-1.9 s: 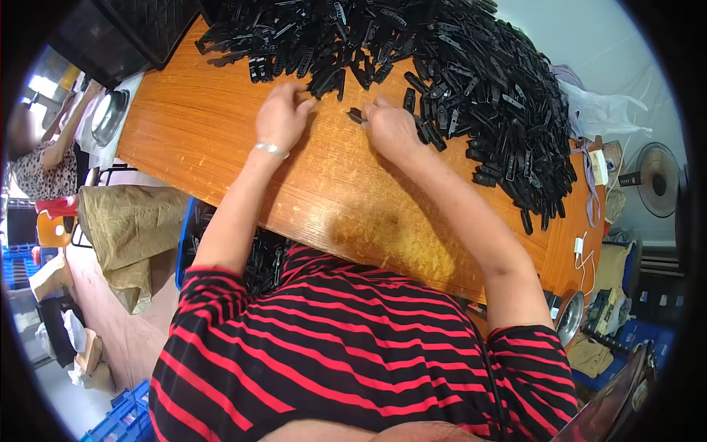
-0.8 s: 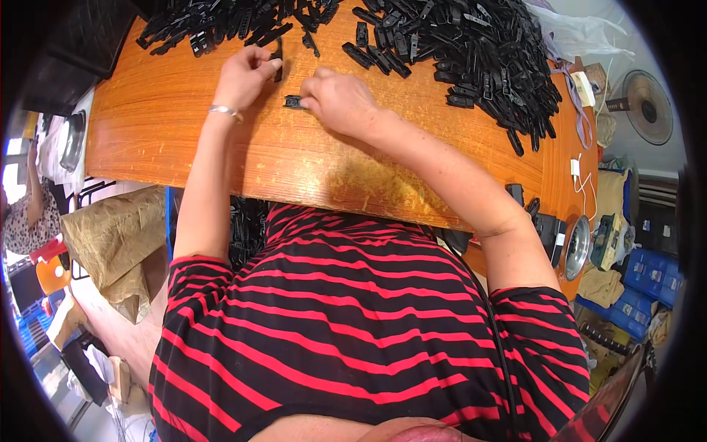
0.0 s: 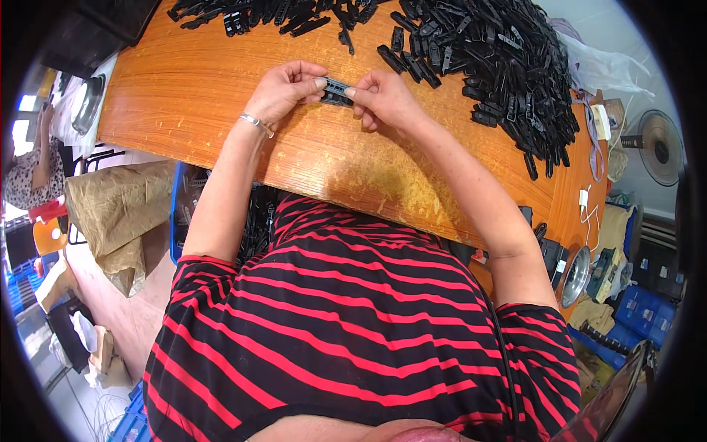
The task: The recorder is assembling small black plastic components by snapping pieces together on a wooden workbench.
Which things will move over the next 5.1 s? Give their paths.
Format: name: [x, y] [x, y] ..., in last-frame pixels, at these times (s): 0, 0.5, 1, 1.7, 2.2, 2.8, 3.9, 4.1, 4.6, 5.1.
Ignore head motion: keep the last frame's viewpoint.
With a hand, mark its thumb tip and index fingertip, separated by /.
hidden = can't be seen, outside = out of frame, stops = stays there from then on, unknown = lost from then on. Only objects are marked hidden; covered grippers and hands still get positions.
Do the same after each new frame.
black plastic clip base: [390, 59] [390, 59] [390, 59] [393, 54] [347, 91] [350, 96] [347, 97] [346, 99] [343, 97] hidden
black plastic clip lever: [346, 40] [346, 40] [346, 40] [346, 40] [352, 43] [367, 54] [348, 89] [347, 90] [344, 90] hidden
left hand: [323, 81]/[324, 72] [326, 82]/[319, 84] [328, 89]/[317, 90] [202, 149]/[199, 148] [340, 42]/[348, 32] [348, 55]/[349, 53] [339, 79]/[333, 80] [338, 80]/[331, 82] [330, 84]/[323, 85] [189, 192]/[190, 185]
right hand: [348, 90]/[356, 96] [348, 93]/[355, 99] [346, 97]/[359, 101] [392, 69]/[400, 60] [355, 105]/[359, 97] [378, 54]/[382, 55] [359, 90]/[366, 96] [357, 92]/[366, 97] [353, 95]/[366, 100] [410, 65]/[418, 57]

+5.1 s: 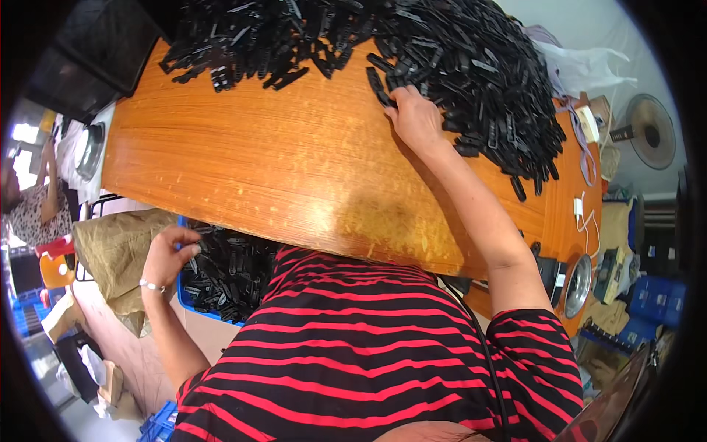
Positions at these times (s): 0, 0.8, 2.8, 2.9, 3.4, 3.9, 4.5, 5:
black plastic clip base: [386, 99] [325, 147] hidden hidden hidden hidden hidden hidden
black plastic clip lever: [291, 78] [305, 98] hidden hidden hidden hidden hidden hidden
black plastic clip base: hidden [395, 117] [390, 117] [386, 116] [316, 141] [318, 137] [321, 142] [320, 144]
black plastic clip lever: hidden hidden [280, 75] [280, 75] [283, 77] [312, 117] [321, 134] [319, 137]
left hand: [192, 243]/[193, 237] [291, 102]/[285, 96] [202, 218]/[199, 216] [207, 204]/[203, 201] [274, 84]/[267, 83] [295, 116]/[290, 119] [312, 124]/[303, 125] [311, 129]/[300, 132]
right hand: [389, 105]/[396, 97] [330, 131]/[332, 126] [397, 121]/[403, 112] [393, 122]/[399, 113] [328, 148]/[332, 141] [328, 107]/[331, 97] [329, 131]/[337, 135] [329, 133]/[344, 132]

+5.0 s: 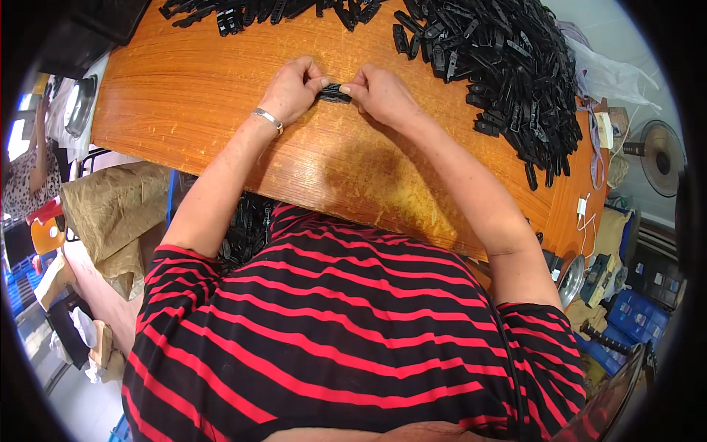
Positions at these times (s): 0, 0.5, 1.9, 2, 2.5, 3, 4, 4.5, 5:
black plastic clip base: [334, 97] [333, 98] [339, 98] [341, 99] [347, 96] [347, 97] [347, 103] [334, 143] [176, 198]
black plastic clip lever: [334, 90] [334, 89] [356, 89] [357, 89] [345, 86] [347, 90] [348, 98] [335, 138] [175, 197]
left hand: [325, 81]/[312, 82] [328, 81]/[317, 84] [336, 105]/[326, 90] [337, 105]/[326, 90] [335, 95]/[331, 76] [333, 87]/[325, 88] [335, 95]/[322, 88] [340, 153]/[334, 135] [185, 193]/[180, 182]
right hand: [345, 87]/[361, 88] [345, 89]/[358, 93] [375, 91]/[382, 99] [376, 90]/[382, 97] [364, 87]/[372, 93] [357, 83]/[367, 88] [359, 95]/[366, 94] [349, 146]/[356, 128] [360, 155]/[361, 144]

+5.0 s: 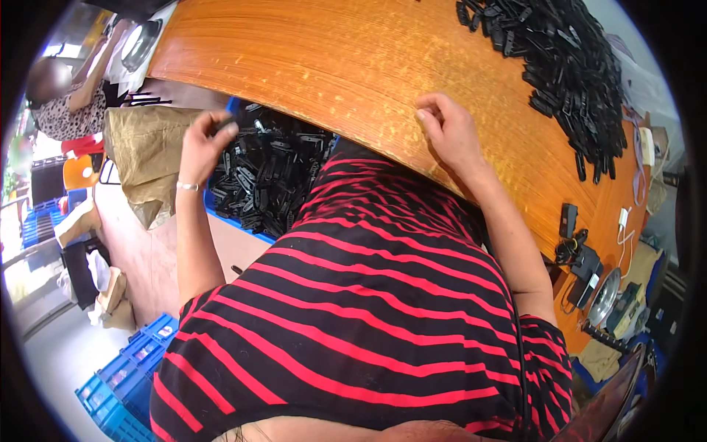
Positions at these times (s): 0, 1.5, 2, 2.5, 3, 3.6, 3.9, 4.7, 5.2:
black plastic clip lever: hidden [398, 22] [423, 38] [411, 50] [415, 55] hidden hidden hidden hidden
black plastic clip base: hidden hidden hidden hidden hidden [472, 22] [464, 21] [406, 58] [401, 69]
black plastic clip lever: hidden hidden hidden hidden hidden hidden hidden [393, 2] [407, 12]
left hand: [235, 125]/[232, 115] [388, 25]/[383, 22] [410, 31]/[404, 32] [405, 39]/[396, 40] [407, 45]/[392, 44] [238, 116]/[233, 119] [282, 33]/[273, 28] [379, 33]/[376, 5] [377, 29]/[379, 19]
right hand: [419, 111]/[421, 103] [423, 57]/[428, 53] [431, 32]/[433, 36] [421, 49]/[430, 57] [420, 56]/[433, 65] [464, 31]/[476, 35] [462, 30]/[470, 24] [418, 57]/[422, 53] [411, 65]/[415, 64]

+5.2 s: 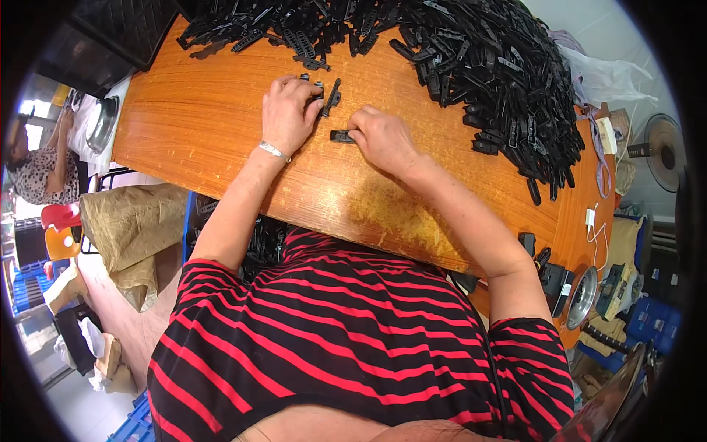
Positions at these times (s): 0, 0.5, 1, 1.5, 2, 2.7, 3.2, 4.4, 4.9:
black plastic clip base: [344, 136] [343, 136] [346, 137] [349, 135] [350, 137] [350, 140] [315, 161] hidden hidden
black plastic clip lever: [315, 93] [315, 102] [319, 118] [351, 109] [352, 129] [350, 134] [315, 156] hidden hidden
black plastic clip lever: [331, 97] [331, 97] [331, 97] [331, 97] [331, 97] [331, 97] [331, 97] [339, 89] [346, 97]
black plastic clip base: hidden hidden hidden hidden hidden hidden hidden [400, 101] [381, 121]
left hand: [316, 99]/[316, 88] [315, 106]/[311, 103] [308, 117]/[309, 111] [337, 105]/[336, 105] [342, 121]/[336, 121] [344, 128]/[334, 128] [297, 151]/[292, 154] [336, 97]/[328, 82] [339, 107]/[331, 96]
right hand: [353, 131]/[356, 129] [354, 131]/[357, 129] [356, 122]/[356, 113] [363, 104]/[367, 106] [360, 126]/[368, 131] [359, 135]/[372, 137] [362, 138]/[375, 139] [410, 104]/[413, 93] [388, 126]/[398, 115]

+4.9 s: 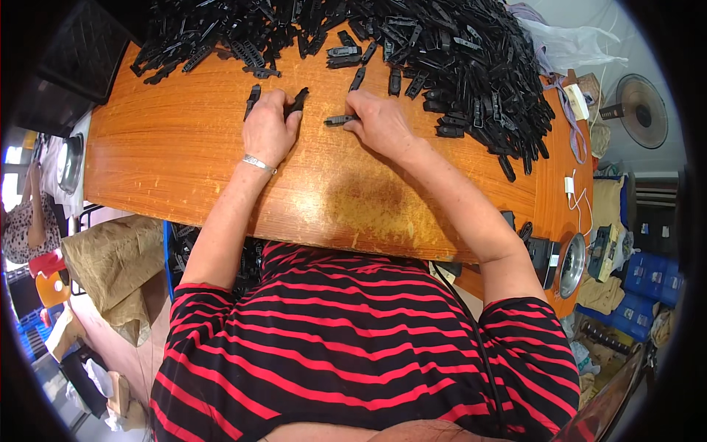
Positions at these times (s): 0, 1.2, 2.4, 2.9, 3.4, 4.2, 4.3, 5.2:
black plastic clip lever: [297, 103] [311, 101] [330, 110] [330, 104] [328, 132] [332, 137] [332, 139] [314, 155]
black plastic clip base: [339, 120] hidden [323, 134] [323, 134] [328, 138] [334, 140] [333, 142] [316, 159]
left hand: [296, 112]/[285, 103] [328, 107]/[314, 95] [319, 95]/[313, 90] [323, 94]/[315, 94] [321, 122]/[311, 123] [322, 126]/[306, 123] [322, 129]/[307, 122] [316, 164]/[312, 147]
right hand: [347, 124]/[355, 112] [315, 128]/[322, 103] [339, 101]/[344, 104] [340, 95]/[345, 99] [336, 124]/[342, 125] [339, 132]/[347, 132] [340, 133]/[348, 133] [329, 157]/[330, 142]

